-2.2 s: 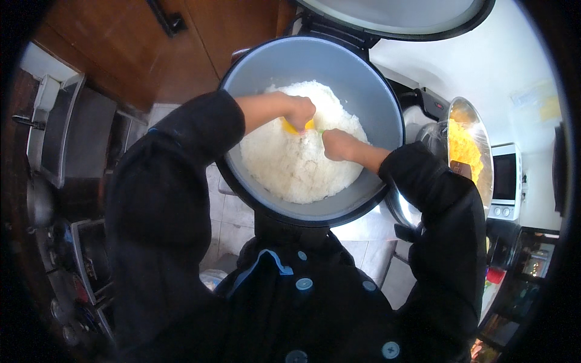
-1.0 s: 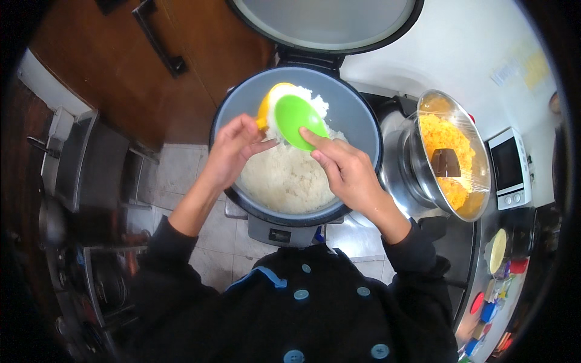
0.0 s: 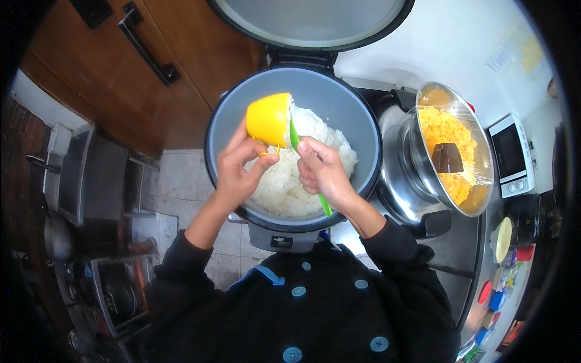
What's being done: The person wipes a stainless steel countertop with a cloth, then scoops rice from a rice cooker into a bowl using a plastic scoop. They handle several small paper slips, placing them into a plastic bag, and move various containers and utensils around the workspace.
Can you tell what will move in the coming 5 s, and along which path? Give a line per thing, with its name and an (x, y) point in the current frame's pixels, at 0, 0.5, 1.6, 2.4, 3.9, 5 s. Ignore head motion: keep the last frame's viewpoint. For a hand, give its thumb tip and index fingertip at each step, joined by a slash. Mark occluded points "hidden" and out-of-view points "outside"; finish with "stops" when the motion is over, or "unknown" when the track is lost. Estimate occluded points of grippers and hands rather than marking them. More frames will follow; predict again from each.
yellow plastic cup: (271, 120) (263, 123) (398, 206) (483, 300) (493, 271) (493, 271)
green rice scoop: (296, 141) (287, 120) (403, 198) (425, 343) outside hidden
molded portion of white rice: (290, 118) hidden (397, 205) (483, 305) (486, 352) hidden
left hand: (274, 158)/(267, 156) (248, 138)/(251, 146) (347, 227)/(359, 219) (484, 303)/(482, 298) (499, 333)/(502, 325) (481, 309)/(480, 303)
right hand: (304, 147)/(285, 148) (308, 146)/(300, 131) (431, 231)/(417, 217) (444, 345)/(444, 343) (479, 361)/(478, 360) unknown

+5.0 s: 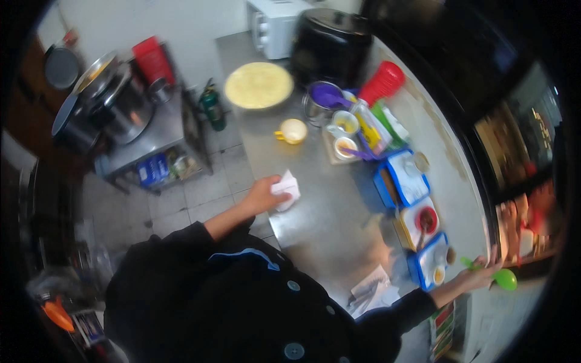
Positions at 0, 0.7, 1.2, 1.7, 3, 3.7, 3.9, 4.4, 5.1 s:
yellow plastic cup: (292, 132) (292, 132) (292, 132) (292, 132) (292, 132) (292, 132) (302, 136) (359, 242) (358, 237)
green rice scoop: (497, 276) (195, 151) (158, 89) (116, 87) (116, 87) hidden hidden hidden hidden
small white order slip: (286, 191) (138, 154) (128, 167) hidden (114, 135) (233, 263) (272, 283) (342, 288) (359, 295)
left hand: (288, 197)/(283, 188) (142, 158)/(139, 155) (132, 169)/(127, 169) (164, 235)/(163, 239) (117, 141)/(120, 137) (279, 162)/(286, 130) (300, 150)/(311, 120) (349, 255)/(375, 238) (357, 285)/(361, 275)
right hand: (502, 259)/(500, 253) (193, 150)/(194, 145) (166, 92)/(165, 91) (81, 42)/(79, 39) (83, 104)/(83, 95) (236, 269)/(240, 269) (273, 288)/(275, 288) (345, 294)/(350, 292) (363, 296)/(364, 296)

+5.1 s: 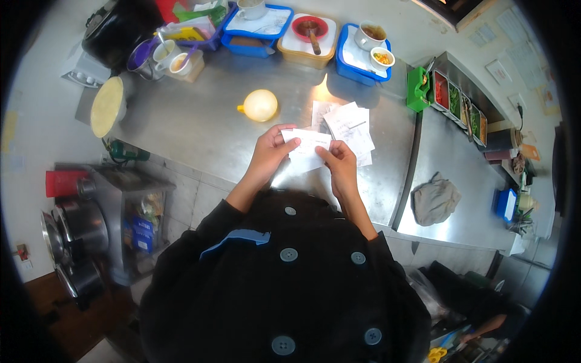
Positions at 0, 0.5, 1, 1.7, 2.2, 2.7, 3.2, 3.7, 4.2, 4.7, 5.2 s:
small white order slip: (307, 150) (326, 158) (385, 146) (411, 140) (414, 145) (420, 146) (427, 156) (423, 156) (423, 156) (420, 171) (387, 258)
left hand: (298, 142)/(297, 131) (318, 155)/(329, 139) (390, 132)/(389, 128) (420, 131)/(417, 123) (425, 131)/(421, 131) (430, 130)/(423, 131) (411, 91)/(400, 87) (416, 97)/(412, 98) (435, 114)/(428, 114) (438, 164)/(437, 153) (407, 261)/(406, 256)
right hand: (319, 147)/(323, 146) (336, 148)/(335, 148) (406, 152)/(405, 146) (429, 143)/(438, 136) (436, 147)/(437, 141) (441, 149)/(438, 149) (446, 161)/(444, 160) (443, 162)/(440, 161) (443, 162)/(440, 162) (441, 180)/(439, 178) (401, 281)/(404, 279)

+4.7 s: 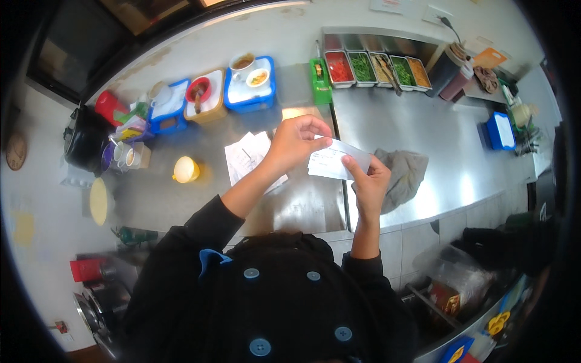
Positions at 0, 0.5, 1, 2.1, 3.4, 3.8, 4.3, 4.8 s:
small white order slip: (336, 160) (347, 349) outside hidden (219, 235) (188, 201) (164, 198) (164, 198)
stack of paper slips: (256, 159) (256, 159) (256, 159) (256, 159) (256, 159) (256, 159) (272, 160) (273, 162)
clear plastic bag: hidden hidden hidden hidden (167, 229) (170, 195) (237, 163) (244, 187)
left hand: (330, 144)/(327, 134) (356, 260)/(356, 255) (378, 341)/(381, 336) unknown
right hand: (348, 158)/(348, 157) (358, 284)/(363, 280) (374, 344)/(379, 340) outside (254, 204)/(251, 196) (222, 191)/(218, 184) (287, 154)/(295, 152) (278, 162)/(283, 155)

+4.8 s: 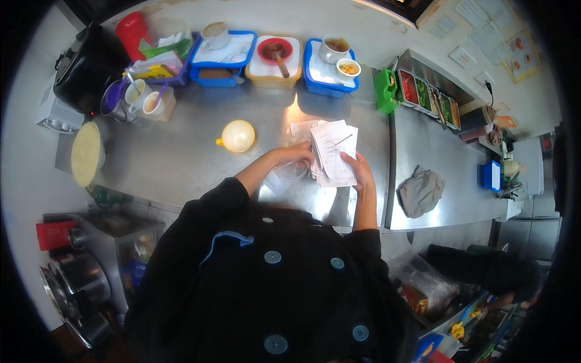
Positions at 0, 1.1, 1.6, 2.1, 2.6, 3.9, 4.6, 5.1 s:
small white order slip: (271, 188) (271, 188) (271, 188) (271, 188) (270, 178) (353, 167) stops
stack of paper slips: (333, 153) (341, 155) (366, 145) (207, 176) stops
larger white handwritten note: (302, 131) (302, 131) (302, 131) (302, 131) (302, 131) (310, 135) (380, 137) (343, 147)
clear plastic bag: (290, 171) hidden hidden (157, 108) (178, 122) stops
left hand: (317, 160)/(322, 150) (317, 151)/(315, 150) (328, 150)/(333, 129) (154, 134)/(144, 121) (262, 168)/(257, 152) (304, 138)/(292, 119) (365, 132)/(376, 111) (322, 152)/(332, 139)
right hand: (341, 155)/(339, 148) (344, 161)/(346, 150) (371, 155)/(381, 133) (216, 178)/(221, 159) (281, 180)/(288, 171) (360, 148)/(359, 146) (383, 130)/(377, 125) (352, 148)/(357, 142)

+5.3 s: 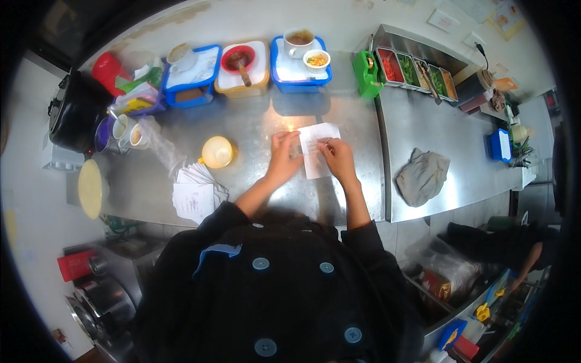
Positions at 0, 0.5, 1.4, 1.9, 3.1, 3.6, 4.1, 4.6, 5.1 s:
stack of paper slips: (197, 191) (197, 191) (202, 190) (194, 221) (224, 194) (223, 186) (231, 186) (235, 196) (238, 190)
larger white handwritten note: (320, 150) (347, 68) (328, 77) stops
metal receipt spike: (327, 148) (355, 59) (330, 64) stops
left hand: (299, 156)/(298, 133) (232, 177)/(229, 160) (198, 200)/(189, 199) (191, 226)/(187, 222) (233, 205)/(216, 188) (233, 202)/(216, 181) (236, 202)/(218, 183) (236, 206)/(218, 194) (234, 205)/(216, 188)
right hand: (324, 147)/(327, 143) (353, 62)/(355, 64) (206, 190)/(218, 170) (201, 217)/(206, 200) (237, 194)/(227, 183) (234, 205)/(205, 179) (238, 201)/(215, 184) (258, 205)/(243, 166) (261, 197)/(250, 159)

